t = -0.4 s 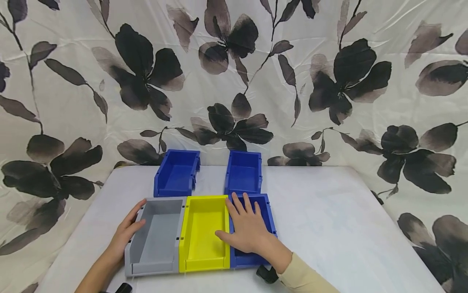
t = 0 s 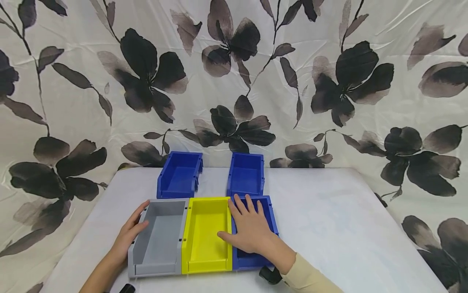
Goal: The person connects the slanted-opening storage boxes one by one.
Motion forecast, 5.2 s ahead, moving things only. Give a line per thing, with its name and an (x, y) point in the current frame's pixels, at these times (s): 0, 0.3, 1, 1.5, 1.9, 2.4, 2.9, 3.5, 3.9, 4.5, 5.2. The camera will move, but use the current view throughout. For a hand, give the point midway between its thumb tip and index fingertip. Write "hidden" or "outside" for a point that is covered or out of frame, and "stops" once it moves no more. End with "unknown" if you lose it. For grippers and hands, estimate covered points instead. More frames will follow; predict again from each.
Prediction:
blue storage box: (246, 174) (246, 174) (246, 174) (246, 174) (246, 174) (247, 175) (268, 175) (290, 176) (299, 183) (306, 198) (308, 213)
right hand: (217, 214) (222, 208) (246, 165) (257, 165) (256, 169) (255, 170) (275, 166) (297, 166) (308, 172) (315, 184) (316, 196)

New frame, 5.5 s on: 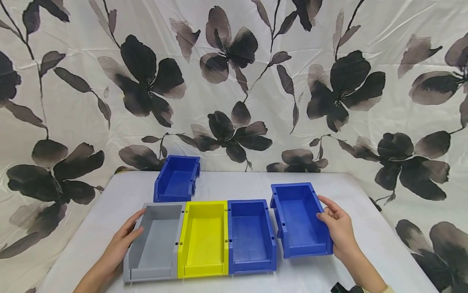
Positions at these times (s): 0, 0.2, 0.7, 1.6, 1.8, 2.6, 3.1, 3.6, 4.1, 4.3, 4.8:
right hand: (310, 204) (308, 206) (308, 207) (307, 210) (305, 209) (305, 208) (306, 201) (283, 198) (260, 206) (257, 209) (256, 211)

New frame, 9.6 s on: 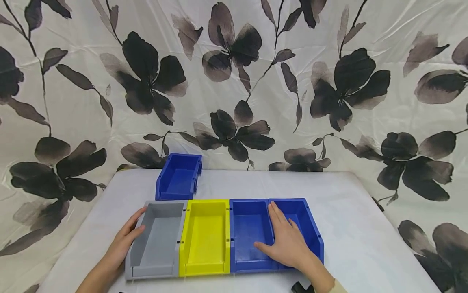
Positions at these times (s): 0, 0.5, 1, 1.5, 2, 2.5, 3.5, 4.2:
right hand: (255, 221) (255, 221) (255, 223) (256, 216) (244, 185) (214, 166) (191, 160) (192, 162)

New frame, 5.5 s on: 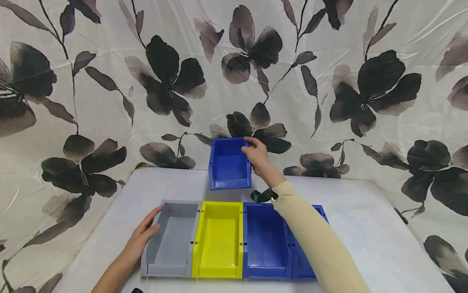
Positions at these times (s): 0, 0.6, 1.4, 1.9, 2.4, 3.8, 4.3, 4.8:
blue storage box: (230, 164) (261, 167) (330, 188) (356, 203) (368, 218) (365, 228) hidden hidden
right hand: (237, 145) (267, 148) (331, 164) (354, 179) (366, 195) (361, 204) unknown

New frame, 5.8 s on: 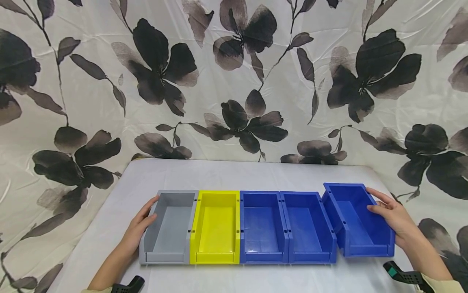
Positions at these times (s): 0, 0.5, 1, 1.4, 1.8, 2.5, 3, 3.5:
right hand: (356, 194) (358, 193) (365, 194) (358, 188) (335, 189) (316, 201) unknown

